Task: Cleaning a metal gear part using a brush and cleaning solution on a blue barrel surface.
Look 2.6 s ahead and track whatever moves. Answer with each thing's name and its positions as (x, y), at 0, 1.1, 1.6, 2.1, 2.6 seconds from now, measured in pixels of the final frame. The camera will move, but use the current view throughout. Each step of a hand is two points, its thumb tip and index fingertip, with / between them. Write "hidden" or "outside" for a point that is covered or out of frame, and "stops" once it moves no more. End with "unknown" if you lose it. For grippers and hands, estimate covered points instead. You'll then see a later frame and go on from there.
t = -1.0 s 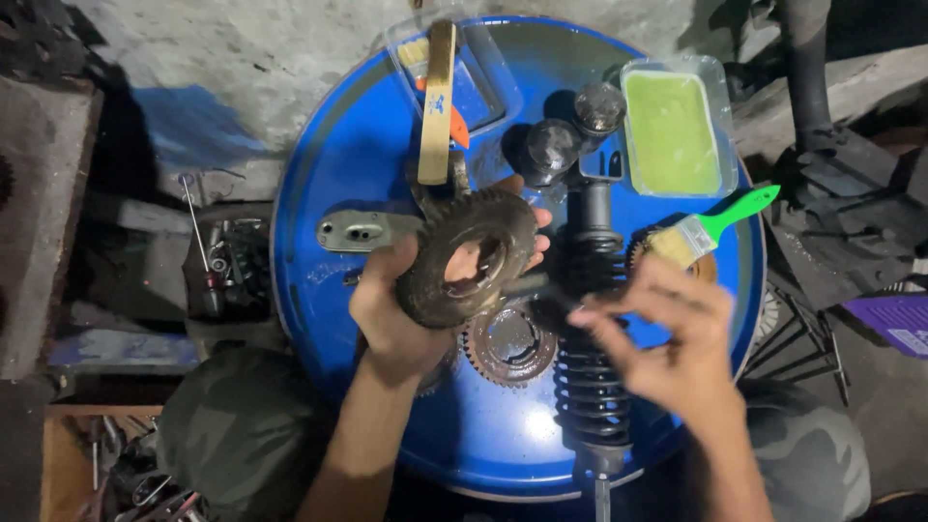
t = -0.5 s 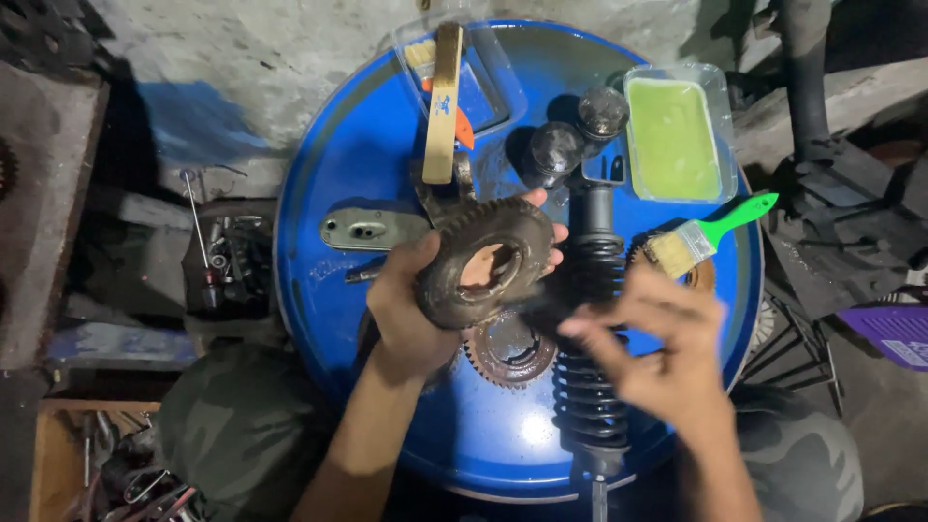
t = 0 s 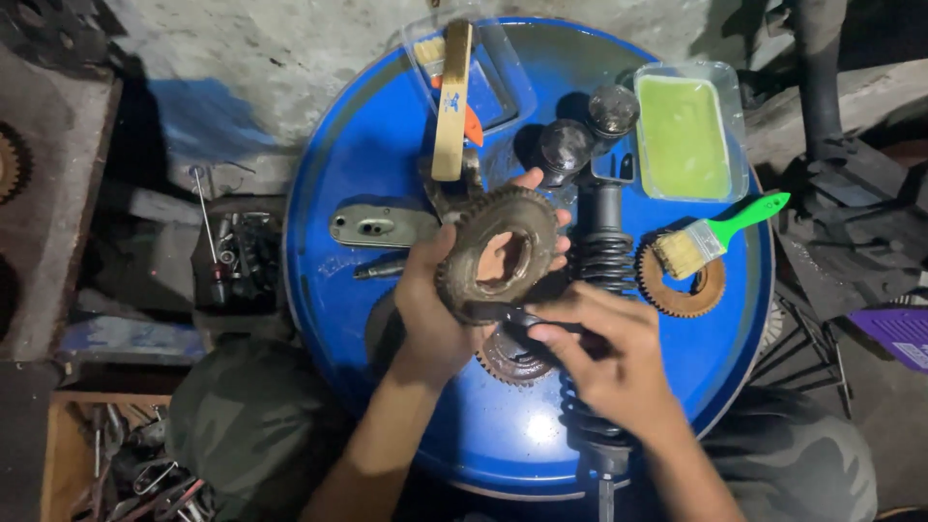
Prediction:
large metal gear: (497, 257) (520, 259) (498, 258) (510, 259) (517, 264)
small black brush: (522, 319) (515, 281) (531, 300) (566, 297) (546, 309)
left hand: (448, 224)/(535, 183) (479, 235)/(535, 190) (434, 203)/(520, 175) (459, 203)/(550, 177) (466, 243)/(546, 184)
right hand: (528, 333)/(527, 316) (539, 314)/(523, 284) (564, 313)/(556, 302) (596, 297)/(586, 290) (549, 319)/(562, 320)

